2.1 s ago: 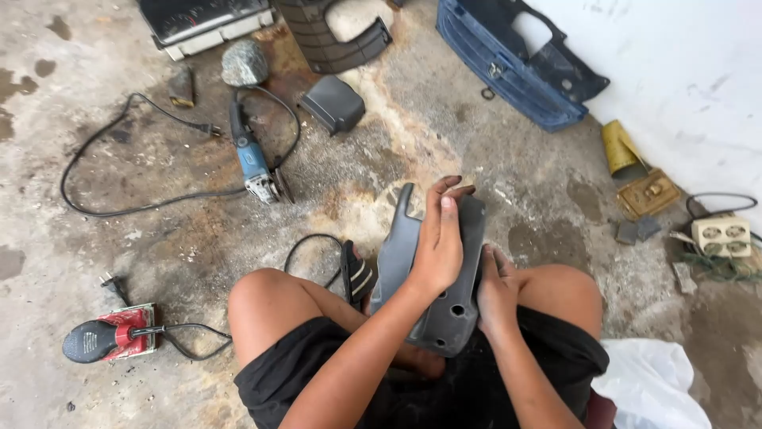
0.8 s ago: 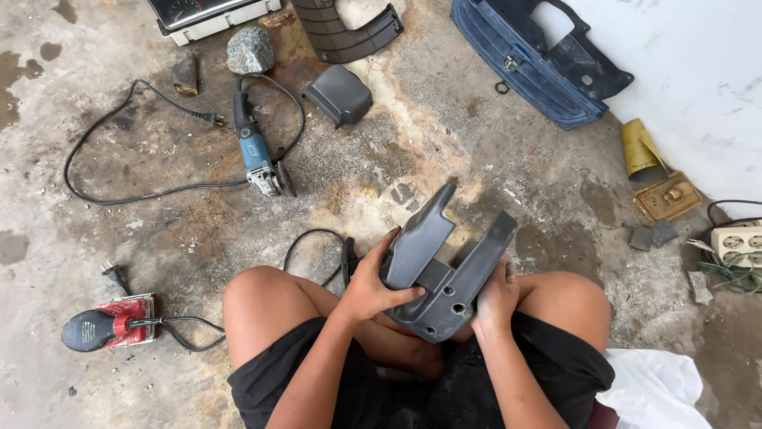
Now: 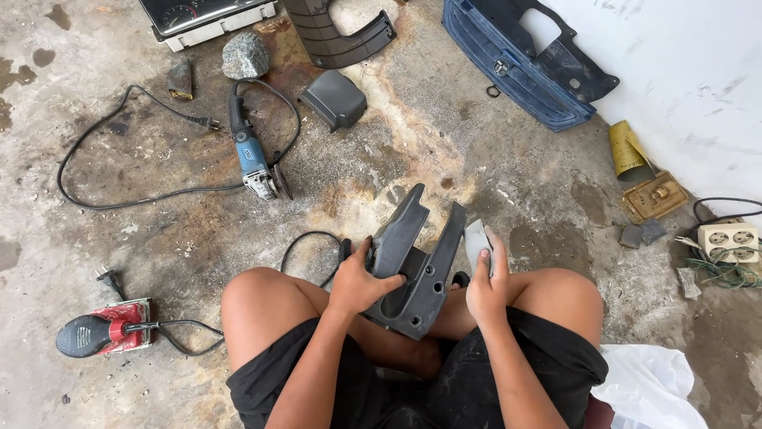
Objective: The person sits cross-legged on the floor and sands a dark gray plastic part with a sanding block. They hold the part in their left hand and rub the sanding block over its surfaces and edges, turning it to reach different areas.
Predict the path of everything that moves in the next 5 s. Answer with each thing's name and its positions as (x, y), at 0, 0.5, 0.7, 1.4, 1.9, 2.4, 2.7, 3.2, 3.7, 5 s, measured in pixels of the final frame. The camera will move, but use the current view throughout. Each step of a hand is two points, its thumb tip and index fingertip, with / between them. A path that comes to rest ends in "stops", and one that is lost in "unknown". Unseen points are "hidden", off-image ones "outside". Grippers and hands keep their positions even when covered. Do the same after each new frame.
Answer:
dark gray plastic steering column cover: (416, 265) (413, 278) (410, 277) (414, 274) (452, 335) (457, 349) (456, 348) (456, 350) (457, 345) (455, 344)
gray sanding block: (479, 247) (451, 263) (435, 280) (476, 297) (515, 314) (490, 353) (489, 352) (510, 326) (465, 371) (499, 330)
left hand: (404, 283)/(369, 240) (407, 282)/(371, 257) (406, 278)/(368, 258) (413, 278)/(373, 253) (441, 324)/(423, 285) (445, 332)/(436, 305) (447, 325)/(438, 304) (450, 334)/(426, 300) (447, 318)/(436, 297) (451, 313)/(433, 292)
right hand: (485, 251)/(489, 227) (451, 268)/(447, 244) (429, 294)/(424, 265) (416, 301)/(426, 271) (514, 354)/(507, 313) (481, 399)/(467, 363) (485, 393)/(472, 367) (517, 349)/(503, 325) (477, 411)/(455, 390) (508, 351)/(497, 327)

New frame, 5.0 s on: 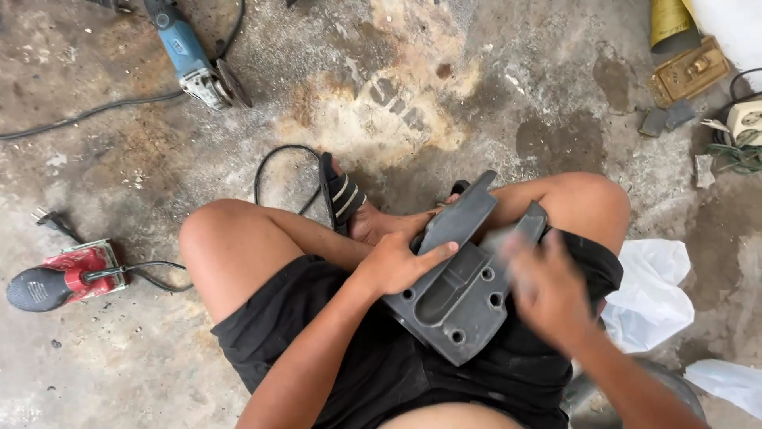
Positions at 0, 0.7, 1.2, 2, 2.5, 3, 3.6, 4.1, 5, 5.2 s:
gray sanding block: (510, 248) (506, 236) (484, 281) (463, 314) (545, 276) (480, 311) (474, 314) (465, 338) (498, 282) (462, 338)
right hand: (518, 270)/(508, 245) (522, 270)/(507, 237) (496, 307)/(481, 283) (472, 339)/(463, 332) (557, 264)/(552, 261) (472, 301)/(482, 292) (454, 369)/(452, 315) (473, 361)/(442, 345) (510, 308)/(481, 283) (472, 361)/(440, 347)

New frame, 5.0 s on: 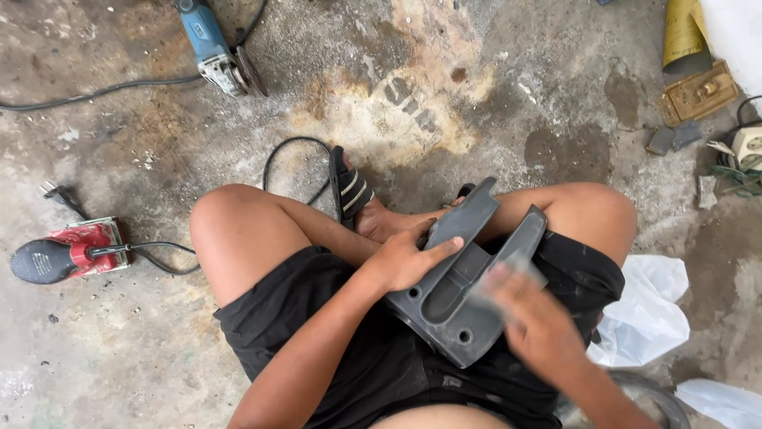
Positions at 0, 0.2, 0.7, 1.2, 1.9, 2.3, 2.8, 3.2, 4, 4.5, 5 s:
gray sanding block: (505, 284) (465, 336) (460, 342) (489, 298) (462, 326) (505, 261) (480, 285) (488, 281) (519, 279) (509, 296) (496, 319)
left hand: (460, 239)/(447, 218) (458, 238)/(447, 215) (461, 238)/(447, 220) (461, 238)/(450, 214) (458, 234)/(446, 212) (463, 231)/(446, 222) (461, 233)/(448, 219) (462, 232)/(453, 213) (459, 224)/(450, 239) (458, 225)/(452, 234) (454, 227)/(450, 240)
right hand: (514, 310)/(488, 283) (474, 359)/(444, 343) (463, 375)/(436, 349) (491, 335)/(465, 302) (470, 354)/(443, 332) (491, 285)/(483, 262) (475, 317)/(485, 275) (486, 312)/(477, 278) (516, 300)/(502, 287) (517, 318)/(498, 301) (509, 350)/(485, 326)

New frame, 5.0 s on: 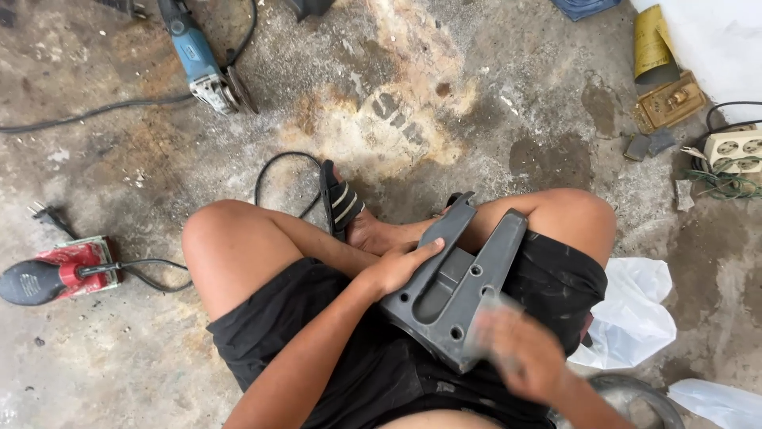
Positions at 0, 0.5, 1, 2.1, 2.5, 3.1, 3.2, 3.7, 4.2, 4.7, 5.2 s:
dark gray plastic steering column cover: (452, 282) (452, 285) (451, 282) (458, 260) (395, 157) (338, 128) (332, 129) (346, 129) (355, 126) (351, 125) (349, 128)
gray sanding block: (487, 327) (471, 352) (476, 344) (513, 273) (526, 225) (402, 177) (383, 184) (399, 198) (408, 208) hidden hidden
left hand: (443, 237)/(440, 250) (439, 239)/(441, 258) (440, 237)/(440, 263) (432, 260)/(429, 225) (346, 168)/(369, 159) (334, 149)/(325, 152) (330, 148)/(321, 151) (342, 158)/(334, 153) (357, 153)/(348, 145) (353, 153)/(341, 148) (343, 153)/(333, 149)
right hand: (501, 356)/(476, 334) (488, 390)/(460, 362) (487, 374)/(467, 353) (540, 263)/(525, 246) (536, 233)/(534, 215) (405, 187)/(401, 156) (389, 206)/(380, 172) (398, 207)/(395, 175) (404, 212)/(399, 180) (405, 220)/(404, 184) (407, 227)/(398, 189)

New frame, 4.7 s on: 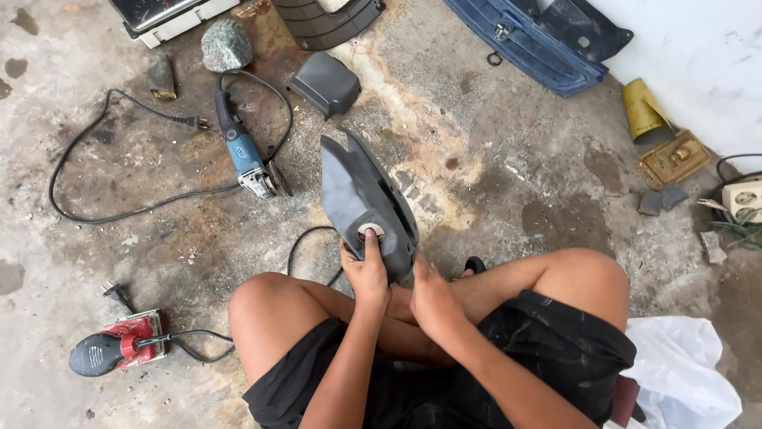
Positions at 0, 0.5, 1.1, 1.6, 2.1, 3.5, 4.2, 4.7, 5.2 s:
dark gray plastic steering column cover: (370, 206) (369, 208) (382, 209) (382, 210) (377, 211) (371, 225) (383, 206) (373, 210) (359, 211)
gray sanding block: hidden hidden (480, 232) (473, 233) (458, 245) (442, 249) (485, 237) (442, 248) (414, 256)
left hand: (372, 230)/(362, 226) (364, 230)/(355, 227) (355, 231)/(373, 229) (360, 225)/(368, 225) (357, 223)/(360, 223) (357, 235)/(360, 235) (359, 233)/(360, 226) (355, 228)/(355, 229) (357, 226)/(356, 230)
right hand: (423, 288)/(420, 254) (425, 294)/(415, 259) (492, 227)/(487, 245) (486, 231)/(480, 243) (449, 243)/(443, 225) (431, 248)/(425, 247) (491, 234)/(493, 237) (434, 252)/(424, 240) (409, 254)/(405, 242)

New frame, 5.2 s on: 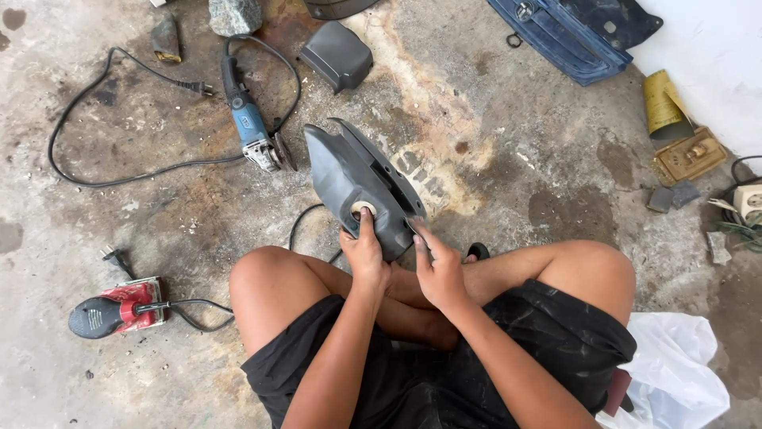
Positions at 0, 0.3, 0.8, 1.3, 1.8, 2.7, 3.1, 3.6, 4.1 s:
dark gray plastic steering column cover: (364, 191) (368, 187) (379, 183) (373, 198) (380, 199) (363, 208) (380, 200) (389, 203) (377, 207)
gray sanding block: (419, 238) (413, 245) (422, 244) (413, 247) (415, 240) (406, 245) (412, 231) (416, 223) (413, 229)
left hand: (362, 206)/(360, 210) (369, 206)/(345, 212) (387, 209)/(378, 214) (381, 216)/(368, 221) (384, 216)/(370, 219) (370, 218)/(362, 224) (382, 216)/(371, 219) (392, 214)/(375, 218) (382, 219)/(370, 222)
right hand: (414, 236)/(410, 223) (408, 250)/(404, 231) (421, 241)/(409, 235) (408, 254)/(403, 234) (413, 248)/(409, 225) (405, 254)/(399, 231) (412, 242)/(405, 218) (417, 231)/(410, 211) (410, 243)/(406, 220)

